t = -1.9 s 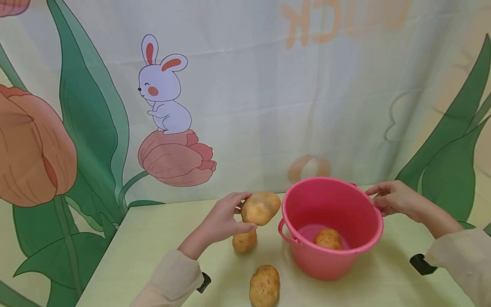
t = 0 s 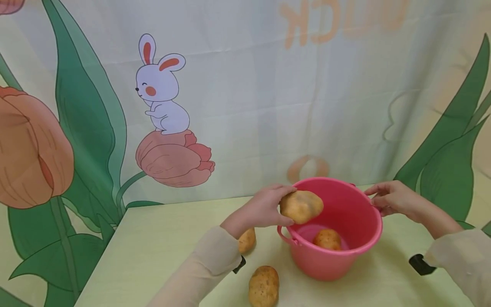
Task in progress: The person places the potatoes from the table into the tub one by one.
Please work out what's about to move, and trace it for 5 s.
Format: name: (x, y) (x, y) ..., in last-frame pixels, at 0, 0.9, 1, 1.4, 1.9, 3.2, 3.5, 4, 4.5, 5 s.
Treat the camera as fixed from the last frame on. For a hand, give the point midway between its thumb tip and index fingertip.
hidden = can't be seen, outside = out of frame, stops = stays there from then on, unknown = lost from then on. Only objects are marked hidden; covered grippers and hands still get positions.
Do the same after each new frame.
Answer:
oblong yellow potato: (302, 206) (311, 211) (312, 211) (313, 222) (315, 228) (331, 237) stops
left hand: (291, 201) (302, 204) (302, 206) (305, 215) (308, 219) (307, 213) (297, 204) (286, 198) (272, 204) (266, 214)

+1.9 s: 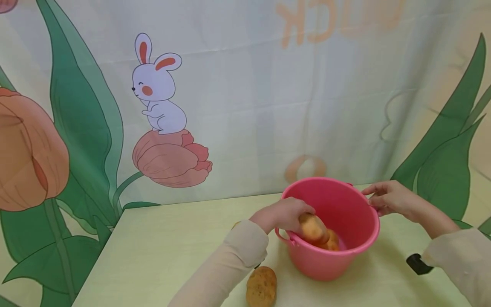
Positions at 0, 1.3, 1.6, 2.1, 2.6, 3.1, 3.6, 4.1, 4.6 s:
oblong yellow potato: (313, 229) (329, 237) stops
left hand: (305, 219) (304, 213) (294, 203) (283, 197) (269, 204) (263, 214) (259, 219) (254, 222) (250, 225)

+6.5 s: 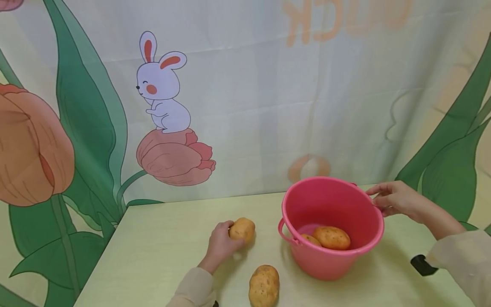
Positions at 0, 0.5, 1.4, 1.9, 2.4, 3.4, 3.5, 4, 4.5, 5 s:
small yellow potato: (242, 231) (240, 227) (239, 219) (240, 212) (242, 206) (257, 192) (258, 191) (276, 189) (291, 193) (300, 197)
left hand: (240, 226) (238, 222) (237, 215) (238, 208) (240, 203) (253, 190) (255, 190) (271, 188) (285, 191) (293, 193)

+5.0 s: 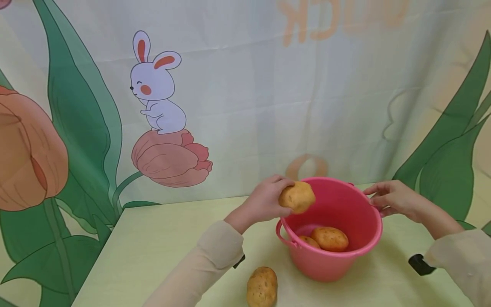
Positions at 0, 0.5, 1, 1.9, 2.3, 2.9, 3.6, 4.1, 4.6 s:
small yellow potato: (297, 198) (302, 202) (305, 205) (306, 208) (307, 219) (302, 224) stops
left hand: (290, 193) (296, 199) (299, 203) (300, 206) (301, 205) (301, 205) (301, 205) (296, 203) (288, 205)

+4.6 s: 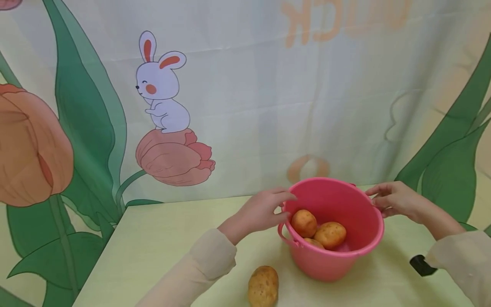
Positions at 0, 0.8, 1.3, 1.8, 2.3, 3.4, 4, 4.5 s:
left hand: (290, 204) (277, 211) (273, 224) (269, 238) (266, 250) (266, 272) (265, 277) (264, 278)

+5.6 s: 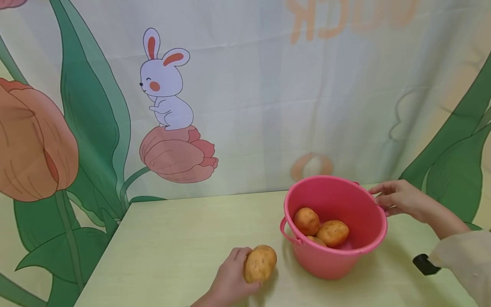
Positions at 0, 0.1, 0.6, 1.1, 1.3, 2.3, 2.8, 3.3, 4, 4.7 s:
large speckled potato: (260, 264) (259, 262) (254, 247) (253, 238) (253, 234) (260, 215) (278, 209) (291, 207) (312, 212) (328, 224)
left hand: (256, 257) (255, 255) (251, 243) (250, 235) (249, 231) (256, 213) (271, 208) (284, 204) (304, 207) (318, 217)

